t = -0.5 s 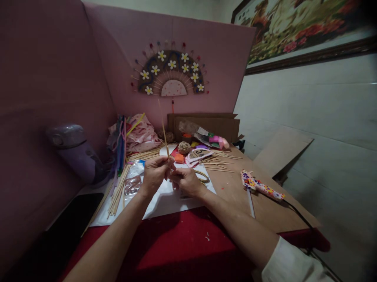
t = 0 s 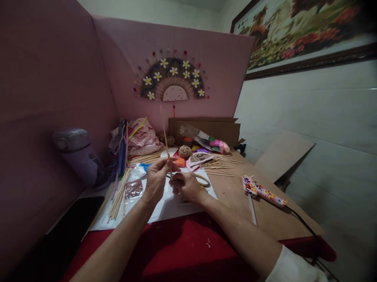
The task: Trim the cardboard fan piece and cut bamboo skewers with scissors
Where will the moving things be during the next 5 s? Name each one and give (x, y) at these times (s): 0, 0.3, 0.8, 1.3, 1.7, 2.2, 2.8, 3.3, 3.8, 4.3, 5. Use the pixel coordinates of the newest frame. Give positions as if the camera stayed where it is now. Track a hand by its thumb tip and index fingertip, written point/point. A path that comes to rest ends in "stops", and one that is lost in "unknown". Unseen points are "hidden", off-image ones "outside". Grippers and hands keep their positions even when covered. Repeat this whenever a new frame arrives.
bamboo skewers: (168, 155) (169, 155) (165, 156) (164, 160) (173, 164) (176, 167) (177, 169) stops
gold-handled scissors: (199, 181) (199, 181) (186, 184) (204, 178) (207, 185) (198, 183) (198, 186) (200, 186) (199, 190) stops
left hand: (173, 159)/(177, 159) (173, 160)/(173, 164) (171, 161)/(172, 165) (168, 162)/(167, 168) (175, 167)/(175, 177) (177, 172)/(176, 180) (178, 173)/(176, 182) (179, 173)/(178, 179) (179, 178)/(172, 181) (177, 173)/(173, 182) (179, 172)/(175, 182)
right hand: (172, 183)/(173, 188) (172, 183)/(172, 189) (196, 189)/(191, 181) (202, 184)/(197, 176) (204, 197)/(204, 184) (196, 195)/(195, 181) (194, 197)/(200, 195) (194, 196)/(200, 195) (194, 204)/(200, 198) (192, 200)/(200, 198) (194, 204)/(199, 200)

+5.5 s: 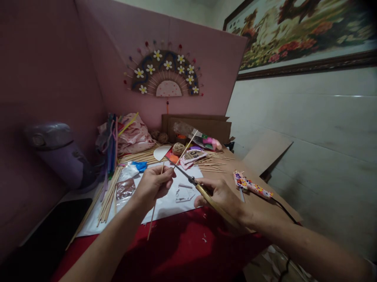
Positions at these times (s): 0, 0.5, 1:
bamboo skewers: (173, 168) (170, 170) (161, 166)
gold-handled scissors: (200, 190) (200, 191) (193, 180)
left hand: (177, 171)/(171, 179) (174, 176)/(168, 180) (169, 163)/(164, 169)
right hand: (192, 203)/(196, 197) (193, 205)/(192, 197) (191, 188)/(193, 183)

